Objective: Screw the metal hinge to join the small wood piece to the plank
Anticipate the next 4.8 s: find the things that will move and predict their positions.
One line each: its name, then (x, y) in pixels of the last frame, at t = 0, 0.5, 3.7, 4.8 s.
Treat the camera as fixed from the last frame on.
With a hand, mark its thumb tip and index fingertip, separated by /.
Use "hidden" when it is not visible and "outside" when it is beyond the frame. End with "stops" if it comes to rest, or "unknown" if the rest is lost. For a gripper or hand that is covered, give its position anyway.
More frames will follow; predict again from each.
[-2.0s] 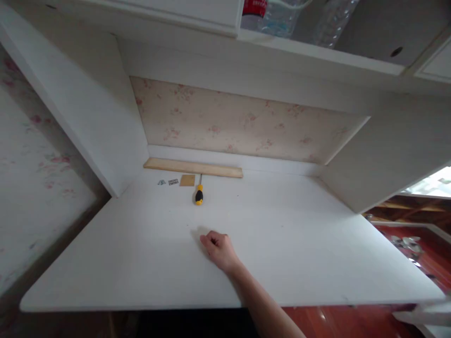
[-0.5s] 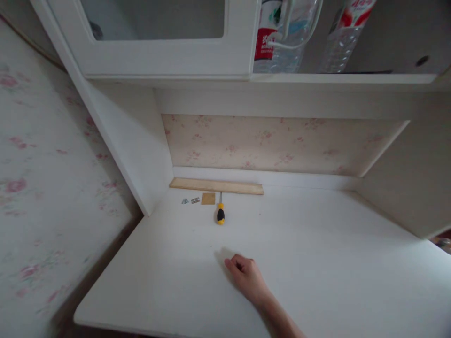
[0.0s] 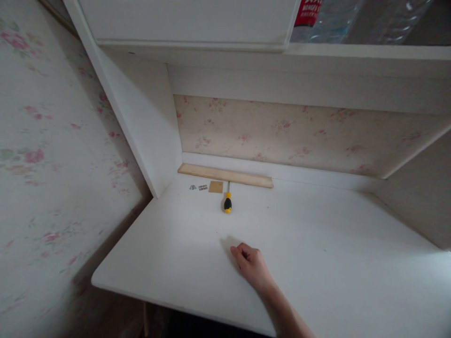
long wooden plank: (225, 176) (225, 176) (267, 211) (266, 212)
yellow and black screwdriver: (228, 197) (228, 197) (287, 210) (358, 271)
small square wood piece: (216, 187) (216, 187) (216, 187) (225, 184)
right hand: (234, 248)/(240, 262) (235, 226)/(237, 232) (284, 224)/(281, 208) (352, 266)/(355, 267)

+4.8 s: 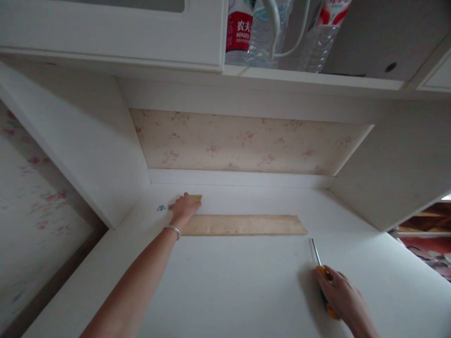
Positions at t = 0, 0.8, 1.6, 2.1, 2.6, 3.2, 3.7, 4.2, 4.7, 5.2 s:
small square wood piece: (196, 200) (230, 258) (238, 257) (235, 266) (233, 268) (232, 267) (234, 262) stops
left hand: (200, 204)/(189, 199) (237, 270)/(227, 260) (236, 274)/(236, 265) (229, 287)/(236, 283) (231, 284)/(232, 256) (228, 282)/(229, 255) (229, 278)/(227, 250) (214, 252)/(215, 254) (160, 217)/(159, 220) (173, 206)/(171, 208)
right hand: (316, 270)/(320, 268) (316, 268)/(318, 267) (334, 275)/(333, 274) (338, 282)/(340, 281) (236, 250)/(232, 247) (243, 255)/(242, 262) unknown

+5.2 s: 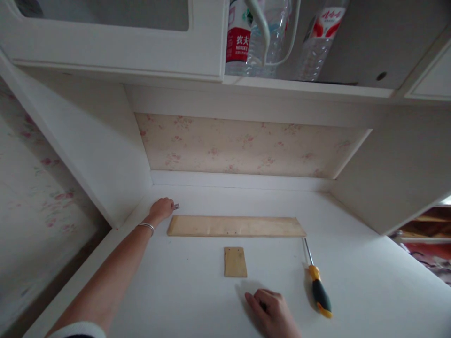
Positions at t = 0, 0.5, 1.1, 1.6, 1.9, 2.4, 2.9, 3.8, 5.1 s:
metal hinge: (176, 206) (176, 208) (197, 211) (222, 234) (220, 231) (220, 231) (218, 234) (218, 232) (229, 233)
left hand: (174, 207)/(173, 208) (176, 210)/(174, 208) (197, 209)/(196, 211) (220, 232)/(223, 232) (216, 234)/(217, 230) (215, 231)/(218, 233) (214, 231)/(214, 229) (212, 230)/(213, 229) (224, 234)/(223, 234)
right hand: (248, 296)/(259, 315) (247, 293)/(257, 313) (228, 251)/(236, 268) (227, 232)/(223, 232) (228, 229)/(224, 233) (227, 229)/(223, 232) (225, 230)/(224, 226) (226, 229)/(224, 229) (235, 234)/(233, 233)

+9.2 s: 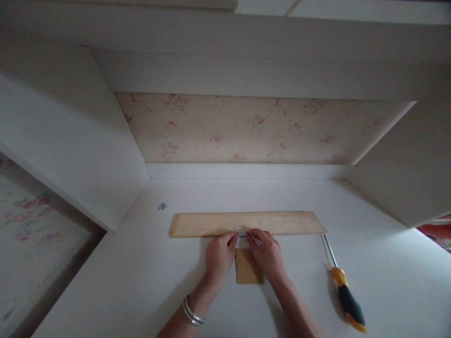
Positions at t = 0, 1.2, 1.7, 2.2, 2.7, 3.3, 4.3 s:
yellow and black screwdriver: (339, 277) (339, 277) (339, 277) (339, 277) (339, 277) (339, 278) (287, 301)
left hand: (235, 237)/(238, 235) (235, 236)/(238, 233) (236, 241)/(237, 235) (210, 238)/(212, 236) (158, 208)/(152, 212) (159, 212)/(156, 212) (178, 226)/(179, 225)
right hand: (252, 237)/(248, 234) (250, 236)/(247, 234) (250, 240)/(247, 235) (286, 267)/(285, 256) unknown

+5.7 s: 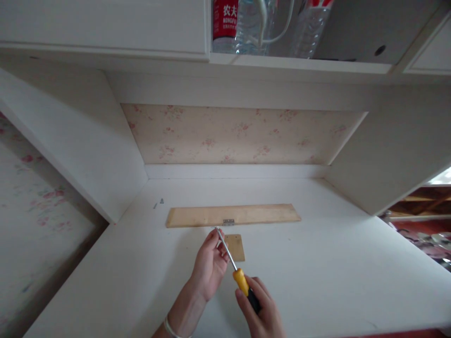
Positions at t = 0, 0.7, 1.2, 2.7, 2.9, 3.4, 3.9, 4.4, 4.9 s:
yellow and black screwdriver: (240, 280) (242, 282) (241, 283) (251, 283) (266, 267) (280, 214) (247, 192) (249, 194) (246, 195)
small metal screw: (216, 228) (213, 232) (212, 231) (220, 230) (227, 229) (230, 219) (230, 206) stops
left hand: (220, 233)/(220, 234) (217, 236)/(217, 236) (219, 237)/(221, 239) (224, 240)/(230, 238) (225, 231)/(229, 233) (227, 224)/(228, 219) (226, 221)/(226, 219) (226, 221)/(229, 217) (226, 221)/(228, 214)
right hand: (239, 294)/(236, 282) (240, 291)/(236, 282) (241, 294)/(237, 282) (257, 295)/(250, 280) (278, 286)/(277, 270) (296, 204)/(299, 201) (250, 178)/(255, 175) (251, 181)/(256, 178) (248, 183)/(252, 179)

